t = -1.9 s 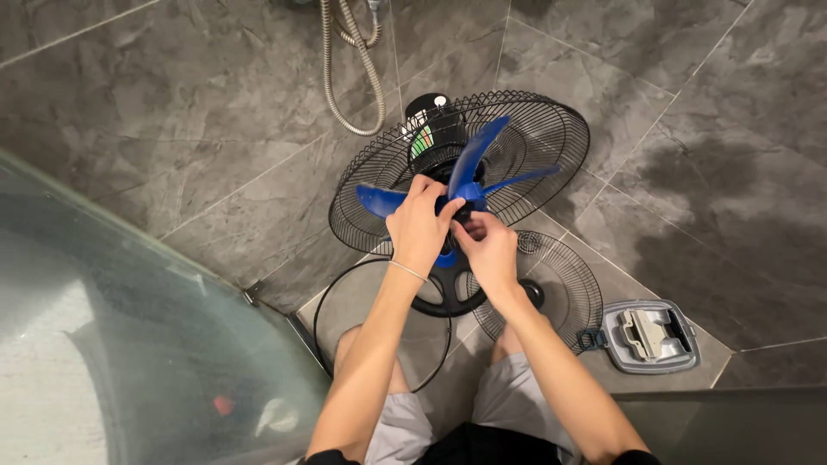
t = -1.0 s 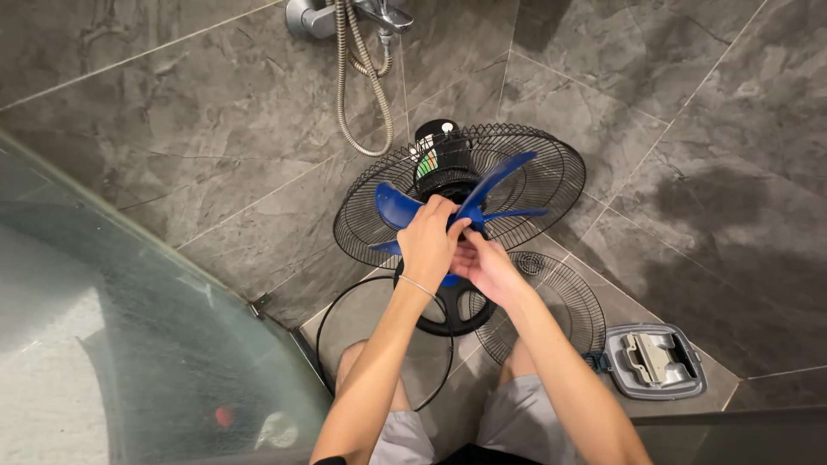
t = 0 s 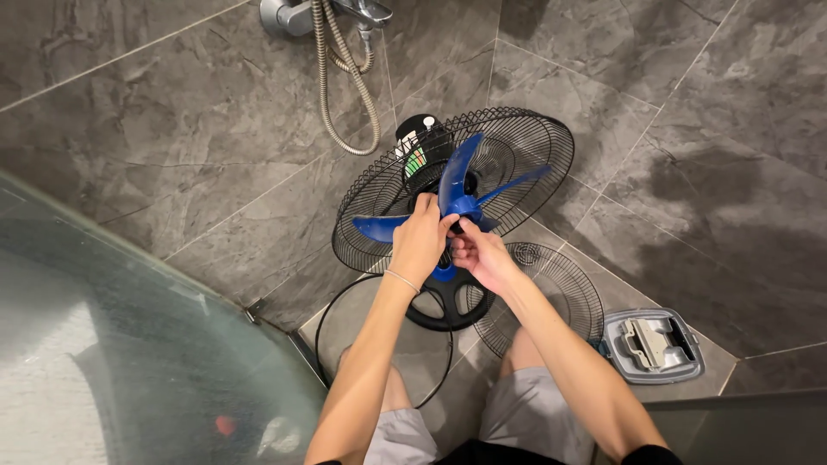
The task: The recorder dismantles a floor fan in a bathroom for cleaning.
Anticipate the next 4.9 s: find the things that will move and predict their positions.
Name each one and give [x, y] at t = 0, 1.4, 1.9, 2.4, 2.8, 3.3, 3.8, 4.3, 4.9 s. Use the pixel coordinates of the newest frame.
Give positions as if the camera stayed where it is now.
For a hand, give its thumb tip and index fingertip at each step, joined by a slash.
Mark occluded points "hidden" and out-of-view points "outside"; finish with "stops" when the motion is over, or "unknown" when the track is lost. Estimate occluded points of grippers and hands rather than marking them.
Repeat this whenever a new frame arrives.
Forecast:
right hand: [465, 222]/[454, 237] [454, 226]/[457, 238] [451, 236]/[471, 233] [454, 233]/[466, 237] [452, 238]/[476, 226] [466, 226]/[462, 237] [455, 231]/[473, 231] [452, 239]/[474, 231] [463, 230]/[461, 247]

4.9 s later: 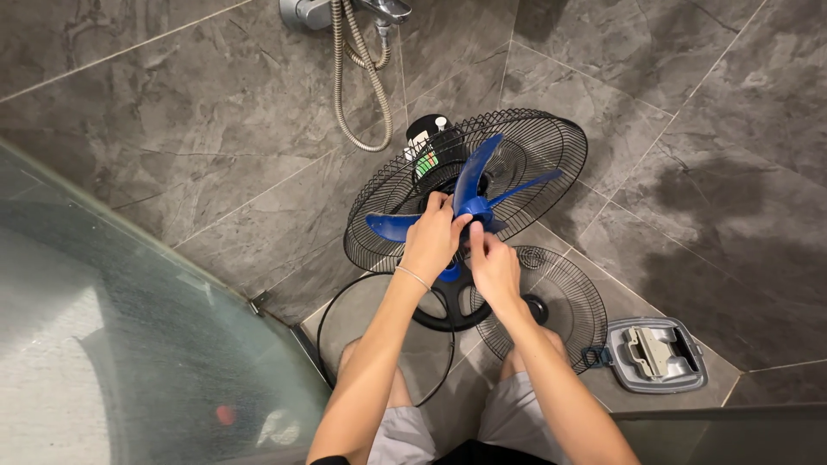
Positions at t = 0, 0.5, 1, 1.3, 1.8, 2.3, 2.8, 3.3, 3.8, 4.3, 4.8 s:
black blade cap nut: [470, 232] [479, 245] [504, 210] [499, 218] [493, 209] [494, 217] [495, 224] [495, 231] [491, 235] [520, 235] hidden
left hand: [467, 215]/[455, 202] [467, 215]/[453, 204] [469, 216]/[453, 204] [464, 228]/[446, 213] [462, 239]/[442, 222] [472, 226]/[452, 204] [470, 234]/[450, 205] [457, 240]/[435, 220] [473, 230]/[450, 204] [469, 237]/[449, 210] [459, 248]/[426, 240]
right hand: [473, 229]/[470, 246] [496, 233]/[481, 245] [516, 214]/[498, 211] [511, 208]/[495, 210] [502, 201]/[490, 208] [518, 203]/[499, 214] [517, 206]/[496, 213] [509, 222]/[478, 225] [499, 231]/[472, 229] [524, 242]/[510, 229] [510, 217]/[502, 210]

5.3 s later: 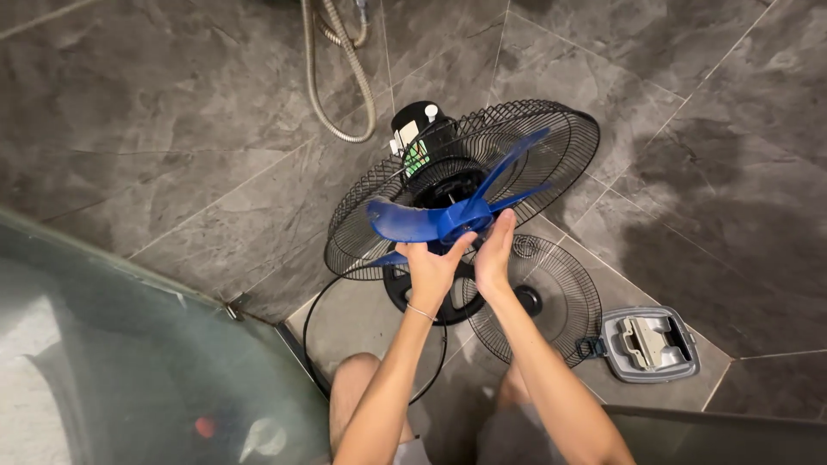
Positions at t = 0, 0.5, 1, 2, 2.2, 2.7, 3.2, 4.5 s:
black blade cap nut: hidden hidden [510, 235] [431, 318] [416, 326] [374, 341] [371, 374] hidden
left hand: [469, 232]/[438, 218] [465, 236]/[438, 225] [456, 246]/[434, 234] [435, 342]/[421, 306] [423, 348]/[405, 314] [387, 351]/[368, 328] [380, 378]/[368, 365] [339, 295]/[316, 296]
right hand: [510, 215]/[506, 204] [512, 216]/[489, 219] [509, 247]/[507, 242] [447, 325]/[428, 315] [434, 328]/[416, 327] [442, 333]/[434, 320] [453, 375]/[454, 359] [459, 275]/[509, 238]

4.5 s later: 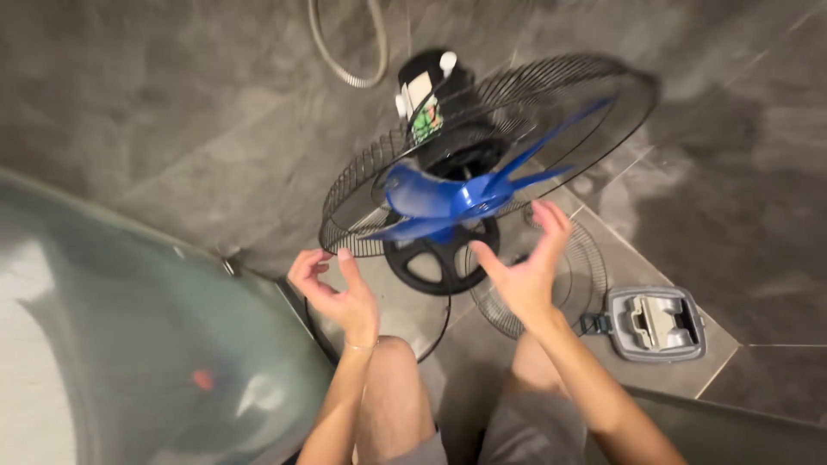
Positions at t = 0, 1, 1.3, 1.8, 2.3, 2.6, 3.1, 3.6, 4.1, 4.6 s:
blue fan blade: [477, 198] [477, 191] [479, 194] [481, 193] [485, 186] [486, 188] [486, 182] [483, 190] [476, 180] [478, 188]
left hand: [342, 255]/[317, 256] [357, 190]/[349, 195] [357, 190]/[348, 191] [355, 196]/[349, 192] [396, 264]/[354, 265] [477, 237]/[428, 205] [475, 203]/[458, 186] [473, 210]/[460, 196] [469, 200]/[455, 191] [471, 206]/[458, 193]
right hand: [476, 242]/[537, 203] [444, 215]/[515, 174] [445, 216]/[515, 172] [442, 210]/[509, 174] [457, 207]/[503, 172] [489, 210]/[556, 164] [483, 196]/[529, 160] [490, 205]/[530, 154] [485, 190]/[521, 145] [482, 204]/[491, 176]

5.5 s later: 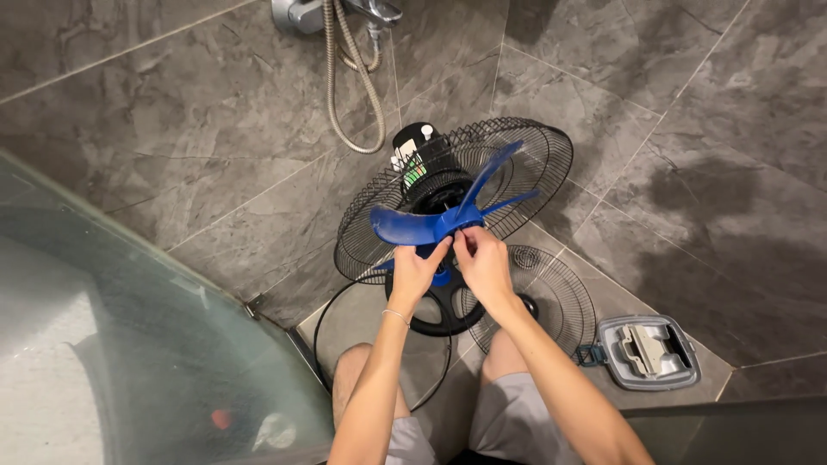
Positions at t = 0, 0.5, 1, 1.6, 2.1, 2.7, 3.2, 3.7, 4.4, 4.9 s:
right hand: [458, 235]/[462, 236] [459, 233]/[463, 233] [458, 236]/[462, 234] [469, 235]/[458, 241] [465, 236]/[460, 239] [467, 237]/[464, 245] [465, 237]/[462, 239] [477, 231]/[486, 217] [467, 229]/[475, 223] [470, 233]/[475, 214]

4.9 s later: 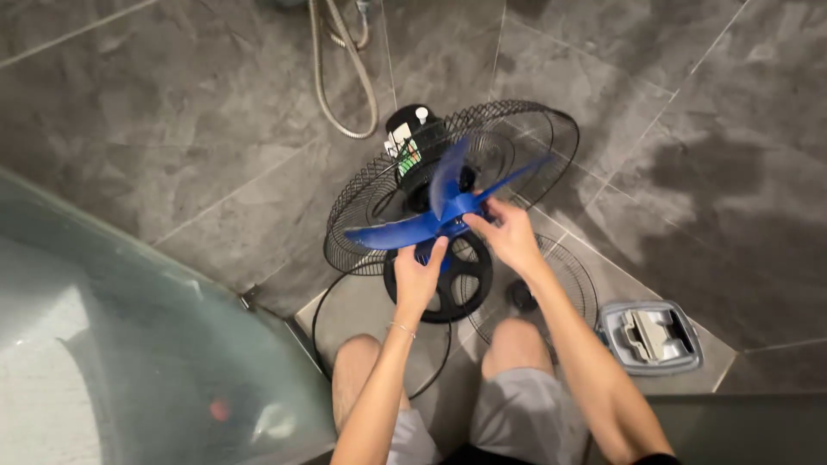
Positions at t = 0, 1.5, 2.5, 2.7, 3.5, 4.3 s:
left hand: [440, 236]/[431, 233] [450, 228]/[441, 221] [429, 204]/[433, 185] [424, 182]/[431, 154] [417, 167]/[439, 140] [439, 178]/[473, 144]
right hand: [467, 220]/[473, 199] [458, 225]/[474, 208] [448, 227]/[464, 202] [444, 225]/[464, 204] [414, 232]/[484, 196] [432, 230]/[477, 199]

